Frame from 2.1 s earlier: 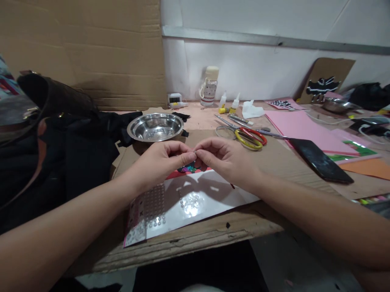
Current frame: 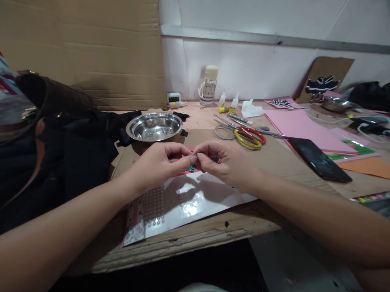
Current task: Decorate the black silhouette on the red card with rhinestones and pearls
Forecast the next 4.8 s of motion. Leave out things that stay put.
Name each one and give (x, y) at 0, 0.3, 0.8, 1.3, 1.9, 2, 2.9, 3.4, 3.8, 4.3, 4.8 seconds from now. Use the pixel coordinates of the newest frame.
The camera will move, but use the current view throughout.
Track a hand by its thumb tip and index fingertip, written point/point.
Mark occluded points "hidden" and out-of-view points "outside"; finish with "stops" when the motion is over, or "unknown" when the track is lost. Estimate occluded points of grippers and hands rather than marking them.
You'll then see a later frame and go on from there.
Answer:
left hand: (198, 159)/(195, 166) (195, 160)/(192, 170) (193, 160)/(193, 169) (194, 161)/(194, 170) (192, 160)/(196, 172) (193, 161)/(197, 171) (191, 153)/(192, 155) (192, 153)/(190, 157) (195, 156)/(192, 157) (198, 158)/(192, 161) (193, 151)/(190, 157)
right hand: (197, 158)/(192, 161) (196, 160)/(190, 162) (196, 159)/(189, 162) (195, 159)/(191, 164) (196, 155)/(192, 164) (195, 156)/(191, 164) (191, 152)/(194, 158) (191, 154)/(191, 159) (191, 155)/(191, 159) (193, 155)/(189, 158) (196, 152)/(195, 136)

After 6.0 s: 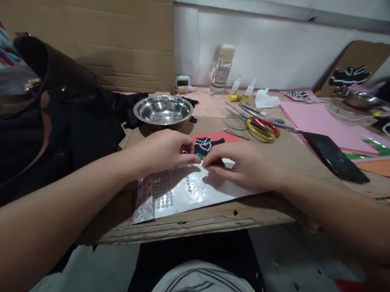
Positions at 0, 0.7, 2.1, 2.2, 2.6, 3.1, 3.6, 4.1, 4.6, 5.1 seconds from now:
left hand: (197, 159)/(186, 158) (196, 177)/(186, 175) (199, 179)/(188, 176) (198, 178)/(188, 176) (198, 179)/(187, 176) (198, 127)/(197, 142) (193, 117)/(206, 131) (200, 121)/(207, 139) (205, 120)/(203, 142) (208, 136)/(207, 140)
right hand: (208, 168)/(204, 169) (209, 187)/(208, 191) (215, 187)/(211, 197) (214, 187)/(211, 195) (216, 189)/(214, 202) (210, 168)/(202, 168) (196, 140)/(186, 141) (194, 154)/(184, 148) (196, 145)/(192, 147) (206, 134)/(200, 133)

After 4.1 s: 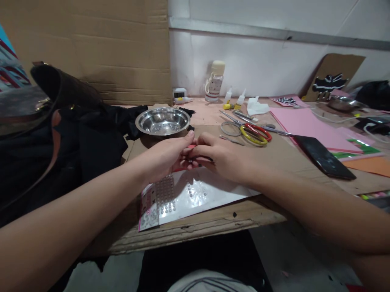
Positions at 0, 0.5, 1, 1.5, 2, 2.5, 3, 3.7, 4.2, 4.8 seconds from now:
left hand: (197, 131)/(205, 146) (202, 131)/(201, 150) (206, 144)/(205, 148) (208, 142)/(200, 147) (207, 144)/(200, 148) (209, 142)/(202, 149) (207, 147)/(202, 151) (208, 148)/(202, 152) (206, 149)/(201, 153) (204, 148)/(200, 155)
right hand: (193, 161)/(184, 156) (196, 153)/(192, 155) (203, 143)/(198, 142) (203, 142)/(199, 141) (203, 142)/(201, 145) (204, 143)/(201, 145) (204, 142)/(202, 146) (207, 146)/(203, 148) stops

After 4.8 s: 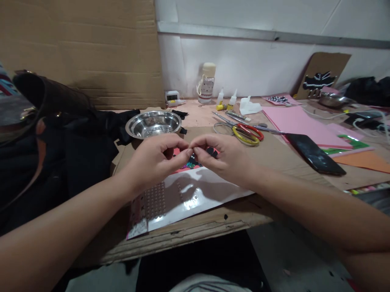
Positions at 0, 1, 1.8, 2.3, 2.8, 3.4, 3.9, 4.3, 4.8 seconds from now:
left hand: (191, 151)/(189, 158) (193, 152)/(187, 158) (191, 152)/(191, 160) (186, 147)/(186, 147) (181, 143)/(183, 145) (187, 143)/(186, 146) (189, 146)/(190, 148) (187, 148)/(187, 153) (186, 148)/(185, 152)
right hand: (194, 151)/(188, 153) (192, 150)/(187, 153) (194, 152)/(188, 155) (187, 145)/(190, 151) (189, 139)/(188, 147) (189, 146)/(189, 141) (193, 146)/(192, 148) (193, 147)/(189, 150) (190, 142)/(190, 149)

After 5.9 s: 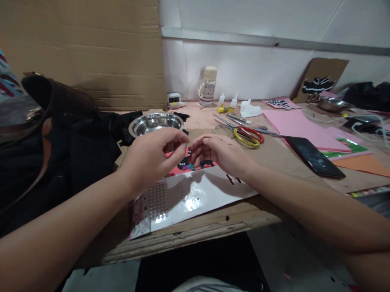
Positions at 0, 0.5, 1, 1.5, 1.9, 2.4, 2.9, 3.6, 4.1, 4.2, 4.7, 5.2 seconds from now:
small silver rhinestone piece: (187, 144) (192, 143) (193, 146) (193, 146) (195, 151) hidden hidden hidden hidden hidden hidden hidden
left hand: (183, 146)/(186, 146) (192, 145)/(190, 147) (194, 147)/(191, 153) (193, 148)/(189, 156) (195, 155)/(191, 159) (190, 174)/(182, 174) (190, 174)/(183, 173) (189, 175)/(183, 173) (189, 175)/(183, 173) (189, 175)/(183, 172) (188, 153)/(188, 160) (179, 132)/(188, 141)
right hand: (198, 140)/(191, 150) (194, 141)/(200, 143) (190, 149)/(193, 144) (192, 148)/(193, 148) (196, 151)/(197, 151) (201, 190)/(200, 193) (202, 193)/(201, 199) (202, 194)/(200, 199) (205, 196)/(198, 203) (204, 197)/(197, 203) (198, 179)/(193, 174) (181, 155)/(178, 152)

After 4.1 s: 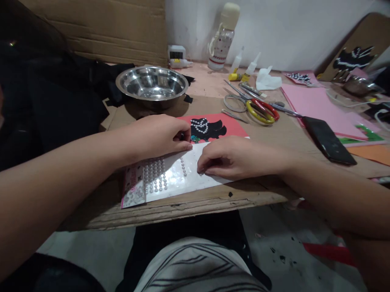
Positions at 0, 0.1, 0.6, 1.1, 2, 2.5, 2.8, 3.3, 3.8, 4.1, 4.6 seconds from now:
left hand: (191, 147)/(184, 145) (191, 147)/(184, 145) (193, 120)/(192, 130) (183, 92)/(195, 105) (197, 106)/(202, 114) (201, 115)/(203, 121) (201, 115)/(202, 125) (160, 83)/(165, 87) (159, 85)/(161, 92) (191, 97)/(187, 105) (202, 111)/(199, 116)
right hand: (208, 171)/(200, 177) (207, 171)/(199, 177) (204, 151)/(198, 145) (185, 120)/(181, 117) (198, 116)/(193, 116) (201, 111)/(197, 111) (204, 113)/(201, 112) (205, 107)/(204, 108) (201, 108)/(201, 109) (203, 102)/(202, 106) (200, 109)/(205, 106)

